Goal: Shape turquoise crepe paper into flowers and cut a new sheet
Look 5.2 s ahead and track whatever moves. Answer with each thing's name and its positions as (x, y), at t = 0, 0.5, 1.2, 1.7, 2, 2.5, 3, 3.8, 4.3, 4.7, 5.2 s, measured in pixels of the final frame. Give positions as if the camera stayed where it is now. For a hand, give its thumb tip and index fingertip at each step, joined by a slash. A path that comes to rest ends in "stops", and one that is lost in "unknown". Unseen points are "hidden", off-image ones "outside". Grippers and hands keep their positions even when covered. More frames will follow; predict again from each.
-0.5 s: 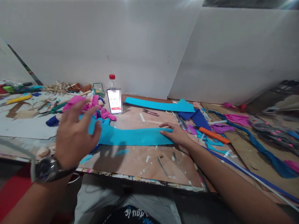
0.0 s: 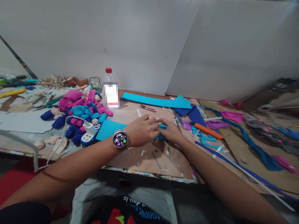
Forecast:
turquoise crepe paper strip: (112, 128) (128, 129) (133, 124) (141, 126) (140, 127) (141, 127) (142, 127) (142, 130) (127, 124) (126, 123) (125, 124)
left hand: (155, 135)/(154, 133) (156, 141)/(155, 141) (148, 138)/(149, 135) (135, 129)/(131, 127) (132, 122)/(129, 118) (134, 122)/(128, 118) (141, 124)/(139, 114) (136, 129)/(144, 117) (153, 141)/(156, 126) (153, 140)/(154, 127) (152, 141)/(155, 131)
right hand: (157, 128)/(155, 123) (158, 127)/(156, 122) (164, 125)/(162, 120) (172, 122)/(169, 117) (171, 127)/(167, 122) (163, 127)/(159, 123) (160, 127)/(156, 122) (161, 124)/(159, 119) (158, 127)/(156, 123) (158, 127)/(157, 125) (158, 127)/(159, 129)

